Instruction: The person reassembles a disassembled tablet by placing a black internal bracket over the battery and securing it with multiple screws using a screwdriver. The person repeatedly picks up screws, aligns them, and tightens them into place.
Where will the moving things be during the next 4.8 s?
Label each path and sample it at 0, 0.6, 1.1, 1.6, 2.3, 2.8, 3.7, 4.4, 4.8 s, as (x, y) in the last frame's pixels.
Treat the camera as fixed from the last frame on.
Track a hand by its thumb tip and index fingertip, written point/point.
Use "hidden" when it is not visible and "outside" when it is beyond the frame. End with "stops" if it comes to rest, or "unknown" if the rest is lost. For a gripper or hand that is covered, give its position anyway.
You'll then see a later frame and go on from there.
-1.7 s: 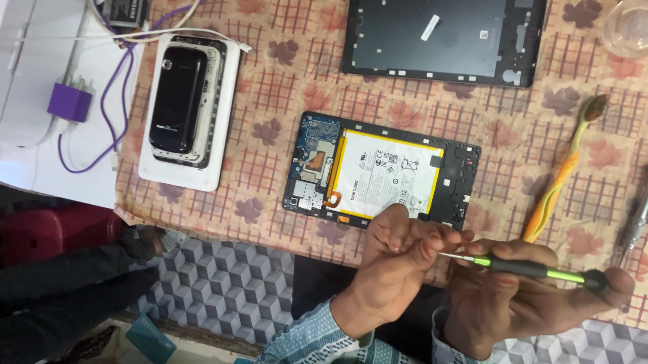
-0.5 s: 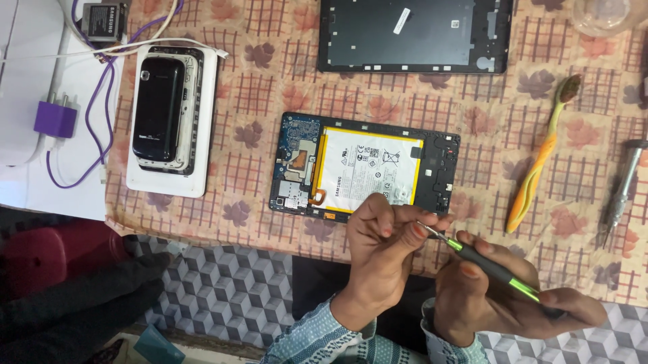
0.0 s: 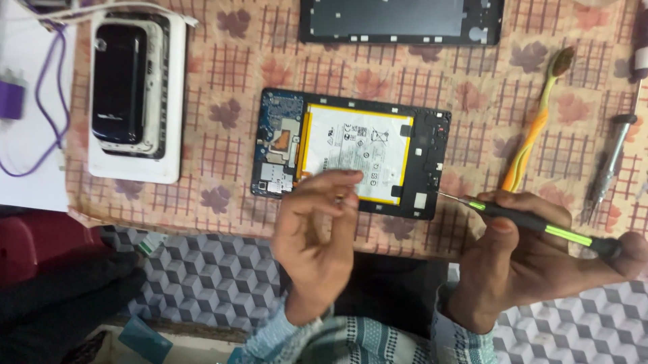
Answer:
black and green screwdriver: (535, 223) (517, 228) (492, 196) (487, 196) (439, 190) (483, 206) (488, 200) stops
left hand: (359, 196)/(346, 198) (403, 196)/(378, 130) (403, 210)/(385, 138) (403, 208)/(388, 141) (402, 216)/(390, 146) (406, 210)/(388, 149) (406, 209)/(392, 151) (406, 209)/(395, 157) (405, 209)/(401, 166)
right hand: (505, 210)/(617, 241) (481, 217)/(594, 241) (468, 184)/(562, 196) (470, 189)/(548, 201) (429, 185)/(469, 191) (460, 192)/(517, 217) (465, 189)/(532, 214) stops

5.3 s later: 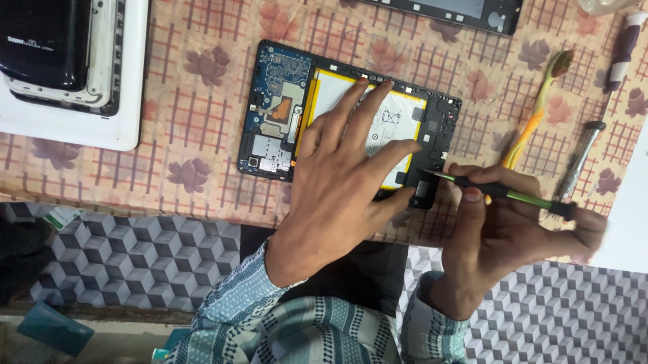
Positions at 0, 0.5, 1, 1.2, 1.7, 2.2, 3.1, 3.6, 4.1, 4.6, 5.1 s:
black and green screwdriver: (503, 192) (521, 184) (506, 182) (507, 182) (507, 182) (513, 184) (506, 183) (477, 171) (483, 165) (461, 180) (485, 159)
left hand: (408, 196)/(412, 147) (411, 191)/(408, 139) (415, 190)/(411, 141) (417, 191)/(412, 142) (419, 194)/(408, 167) (420, 194)/(414, 158) (421, 194)/(411, 150) (424, 195)/(411, 152) (421, 198)/(411, 154) (418, 201)/(414, 154) (424, 197)/(409, 153)
right hand: (471, 181)/(557, 206) (481, 175)/(578, 196) (470, 175)/(560, 191) (471, 174)/(559, 190) (471, 174)/(564, 189) (479, 176)/(571, 193) (470, 175)/(557, 194) (463, 172)/(536, 164) (454, 176)/(550, 163) (450, 181)/(525, 155) (446, 167)/(553, 162)

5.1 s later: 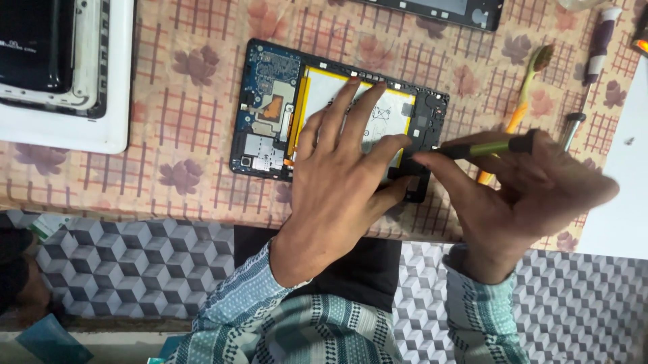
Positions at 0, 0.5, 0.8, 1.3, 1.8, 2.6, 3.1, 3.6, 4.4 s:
black and green screwdriver: (474, 150) (475, 153) (477, 165) (466, 149) (472, 156) (473, 171) (477, 168) (471, 174) (586, 201)
left hand: (415, 189)/(400, 147) (412, 193)/(401, 139) (407, 191)/(397, 126) (415, 188)/(399, 126) (410, 200)/(392, 139) (413, 202)/(397, 139) (406, 194)/(403, 131) (416, 198)/(407, 136) (417, 210)/(419, 147)
right hand: (436, 159)/(538, 149) (440, 158)/(541, 126) (441, 168)/(557, 164) (443, 164)/(577, 155) (456, 183)/(459, 141) (450, 169)/(537, 149) (459, 169)/(583, 203) (456, 181)/(567, 168) (568, 186)/outside

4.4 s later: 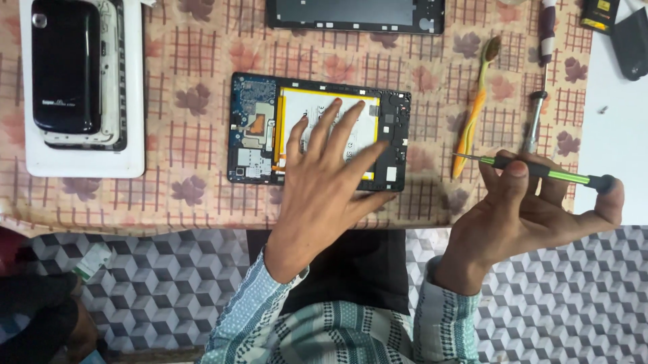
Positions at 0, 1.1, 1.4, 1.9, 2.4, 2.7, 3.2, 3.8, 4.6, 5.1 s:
black and green screwdriver: (537, 170) (514, 38) outside outside outside (436, 36) (441, 177) (433, 191) (431, 192) (426, 189)
left hand: (391, 201)/(380, 146) (400, 200)/(383, 165) (397, 194)/(386, 159) (393, 191)/(383, 158) (395, 192)/(383, 159) (371, 168)/(366, 140) (373, 178)/(370, 135) (363, 176)/(368, 161) (355, 179)/(368, 169) (353, 178)/(366, 170)
right hand: (517, 160)/(608, 185) (511, 53)/(525, 34) outside outside outside (451, 48)/(460, 39) (468, 182)/(467, 189) (457, 193)/(457, 201) (456, 190)/(455, 198) (450, 186)/(451, 189)

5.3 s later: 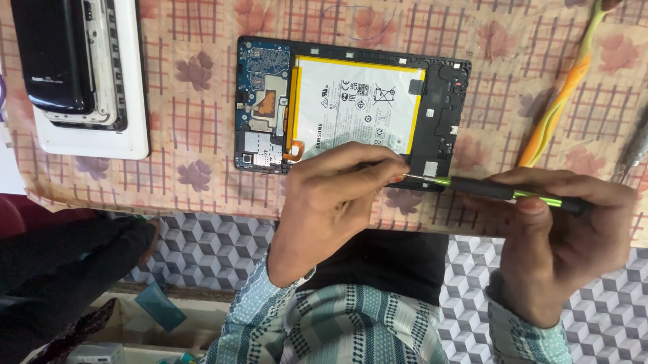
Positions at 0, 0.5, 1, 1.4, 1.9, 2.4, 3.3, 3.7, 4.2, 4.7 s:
black and green screwdriver: (499, 190) (496, 240) (563, 203) (513, 196) (511, 196) (504, 233) (514, 239) (513, 237) (505, 237) (496, 223)
left hand: (388, 171)/(401, 165) (380, 186)/(402, 176) (400, 197)/(403, 140) (374, 167)/(388, 147) (385, 172)/(394, 159) (385, 173)/(395, 159) (381, 180)/(392, 159) (385, 178)/(395, 157) (394, 174)/(395, 154) (392, 172)/(401, 155)
right hand: (531, 196)/(553, 196) (467, 218)/(498, 206) (504, 184)/outside (473, 183)/(580, 209) (476, 182)/(583, 201) (467, 205)/(485, 196) (485, 211)/(551, 236) (480, 213)/(537, 228) (477, 214)/(535, 229) (467, 207)/(545, 216)

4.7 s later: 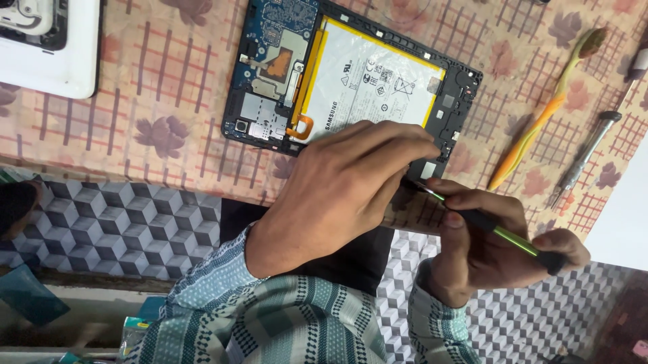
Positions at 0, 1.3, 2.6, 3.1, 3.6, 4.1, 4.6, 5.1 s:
black and green screwdriver: (490, 225) (498, 220) (506, 212) (506, 195) (543, 205) (529, 198) (531, 201) (540, 190)
left hand: (406, 166)/(428, 150) (407, 165)/(433, 150) (409, 188)/(442, 152) (391, 189)/(437, 151) (404, 195)/(409, 169) (413, 220)/(404, 180) (410, 192)/(411, 176) (410, 196)/(414, 178)
right hand: (460, 208)/(538, 223) (468, 202)/(538, 219) (464, 190)/(543, 202) (462, 176)/(546, 180) (501, 188)/(628, 217) (508, 185)/(612, 200) (505, 190)/(605, 207) (500, 186)/(623, 209)

